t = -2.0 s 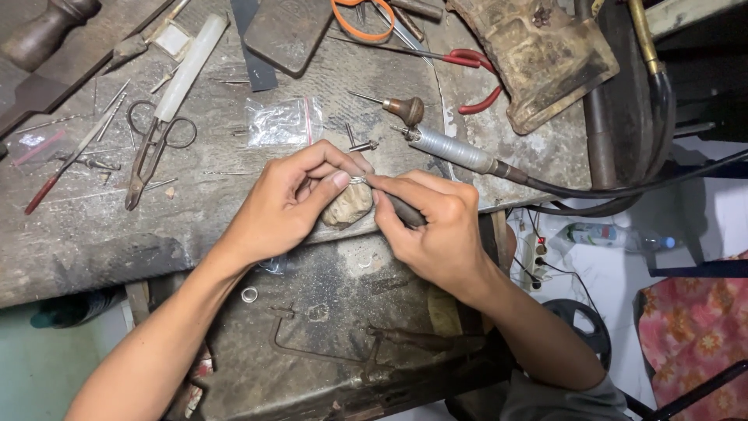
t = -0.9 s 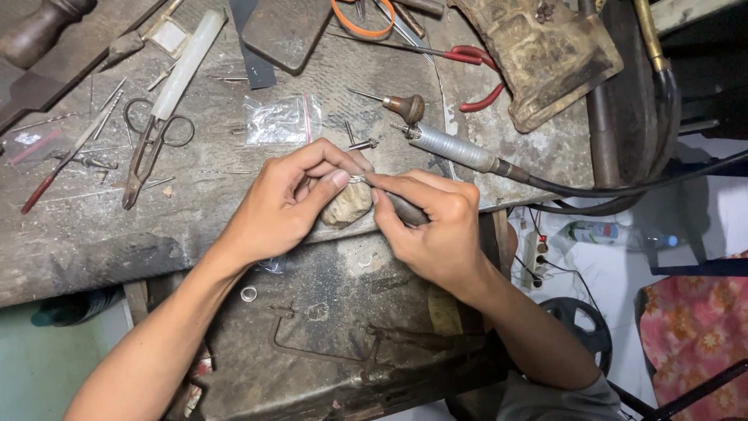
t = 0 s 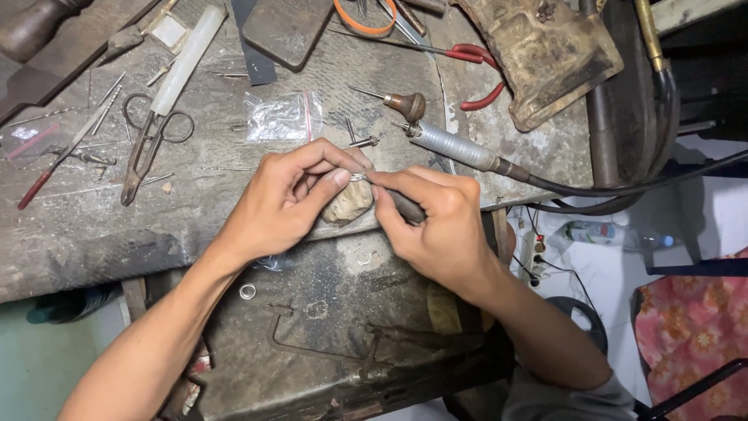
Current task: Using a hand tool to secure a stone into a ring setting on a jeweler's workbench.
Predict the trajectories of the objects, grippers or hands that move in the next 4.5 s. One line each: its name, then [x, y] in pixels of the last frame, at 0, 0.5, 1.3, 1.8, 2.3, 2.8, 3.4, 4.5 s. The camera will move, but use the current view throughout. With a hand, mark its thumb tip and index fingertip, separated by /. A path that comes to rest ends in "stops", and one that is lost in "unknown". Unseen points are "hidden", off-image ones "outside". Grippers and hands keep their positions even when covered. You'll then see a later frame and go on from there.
dark-handled stone-setting tool: [404, 205] [393, 203] [399, 197] [406, 190] [404, 198] [405, 200] [421, 205] [406, 208]
right hand: [379, 185]/[362, 183] [372, 190]/[371, 197] [373, 186]/[373, 193] [386, 187]/[376, 194] [378, 185]/[378, 192] [376, 188]/[378, 190] [408, 198]/[372, 184] [380, 187]/[367, 178]

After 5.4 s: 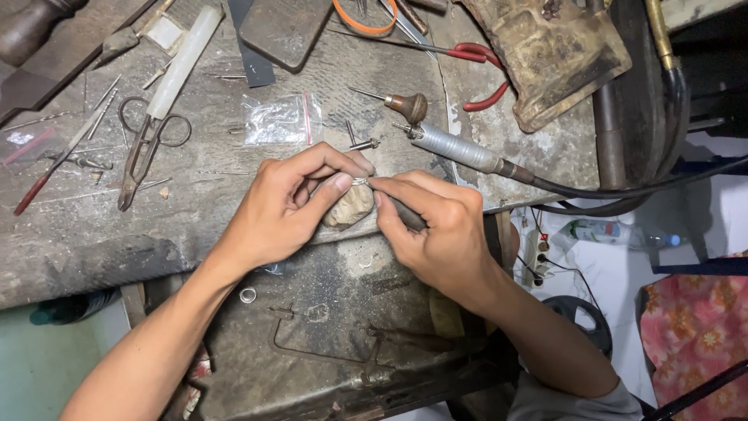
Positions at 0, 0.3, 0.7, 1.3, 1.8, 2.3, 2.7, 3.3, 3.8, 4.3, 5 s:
dark-handled stone-setting tool: [406, 213] [405, 213] [402, 210] [399, 210] [403, 207] [404, 205] [402, 205] [403, 202] [402, 199] [403, 182] [425, 210]
right hand: [377, 188]/[362, 186] [378, 190]/[363, 185] [379, 187]/[365, 188] [375, 194]/[372, 195] [379, 191]/[374, 193] [379, 193]/[377, 202] [378, 198]/[381, 205] [382, 196]/[390, 209] [386, 196]/[396, 206] [387, 184]/[396, 198] [398, 193]/[384, 184]

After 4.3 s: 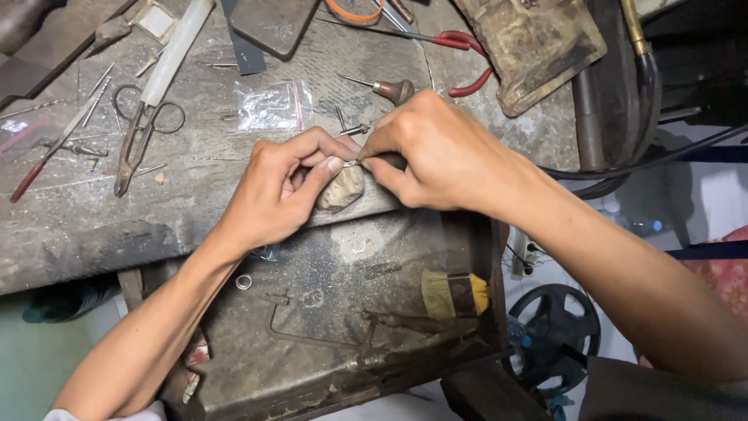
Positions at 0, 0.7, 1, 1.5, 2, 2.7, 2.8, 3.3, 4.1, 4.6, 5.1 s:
dark-handled stone-setting tool: [392, 161] [413, 187] [406, 198] [397, 195] [396, 189] [392, 184] [393, 181] [395, 176] [387, 184] [393, 177] [388, 183]
right hand: [377, 164]/[386, 177] [387, 171]/[373, 163] [384, 187]/[375, 173] [374, 177]/[360, 166] [371, 165]/[354, 160] [368, 163]/[357, 162] [368, 162]/[357, 164] [372, 165]/[366, 169] [369, 175]/[373, 178] [370, 166]/[369, 175] [374, 174]/[373, 179]

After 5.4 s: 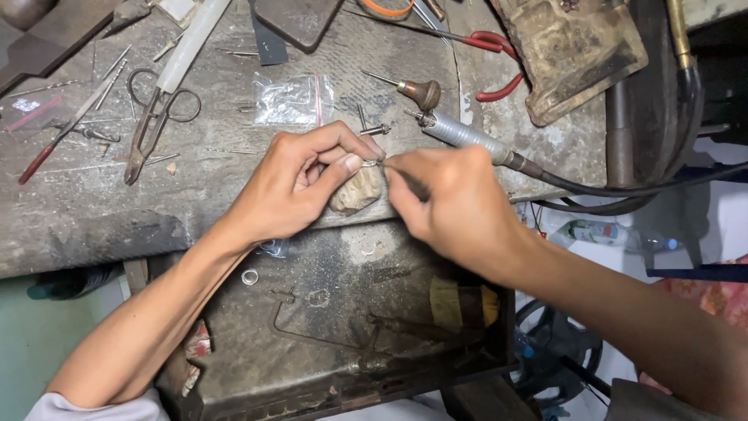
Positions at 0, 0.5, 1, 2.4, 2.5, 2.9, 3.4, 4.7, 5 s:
dark-handled stone-setting tool: [413, 184] [408, 189] hidden [422, 216] [421, 215] [418, 209] [418, 199] [411, 201] [404, 199]
right hand: [391, 176]/[386, 181] [391, 177]/[395, 184] [394, 193]/[389, 180] [399, 202]/[403, 181] [402, 199]/[402, 178] [395, 192]/[388, 164] [393, 179]/[384, 160] [392, 181]/[383, 165] [391, 182]/[387, 166]

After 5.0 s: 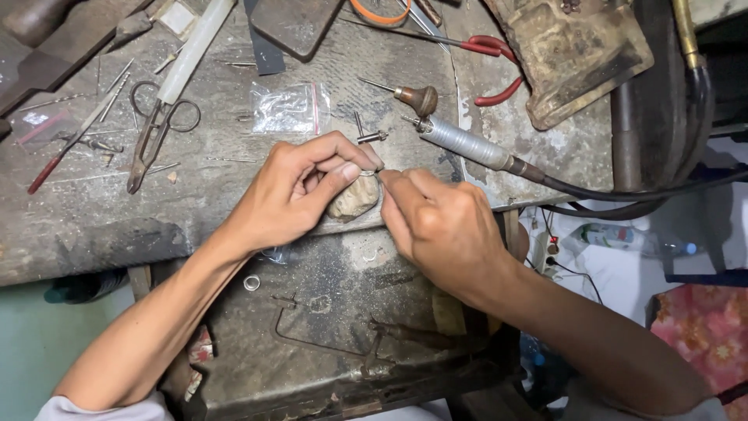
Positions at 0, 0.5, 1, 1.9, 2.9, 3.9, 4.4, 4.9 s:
dark-handled stone-setting tool: [400, 206] [408, 204] [388, 193] [392, 196] [383, 190] hidden hidden [445, 188]
right hand: [387, 189]/[382, 173] [386, 186]/[380, 176] [384, 185]/[385, 175] [385, 189]/[384, 180] [381, 187]/[387, 179] [399, 181]/[396, 206] [399, 162]/[369, 159] [426, 183]/[408, 172]

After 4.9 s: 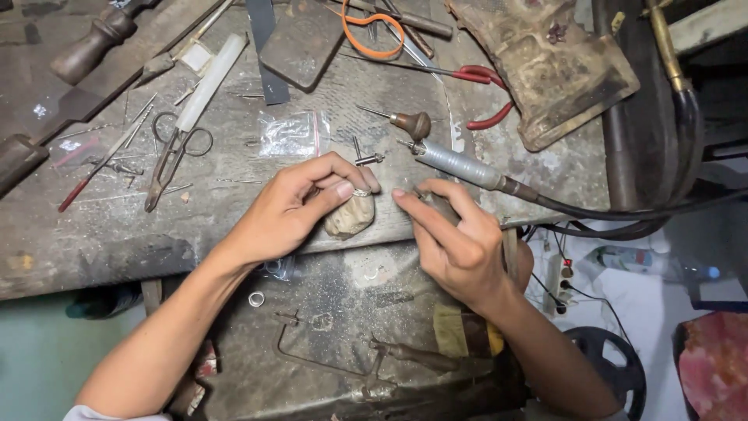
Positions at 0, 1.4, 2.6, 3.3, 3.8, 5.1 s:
dark-handled stone-setting tool: [435, 207] [405, 229] stops
right hand: [418, 202]/[399, 192] [380, 210]/[374, 190] [381, 204]/[370, 188] [380, 206]/[370, 190] [382, 205]/[370, 189] [380, 206]/[373, 196]

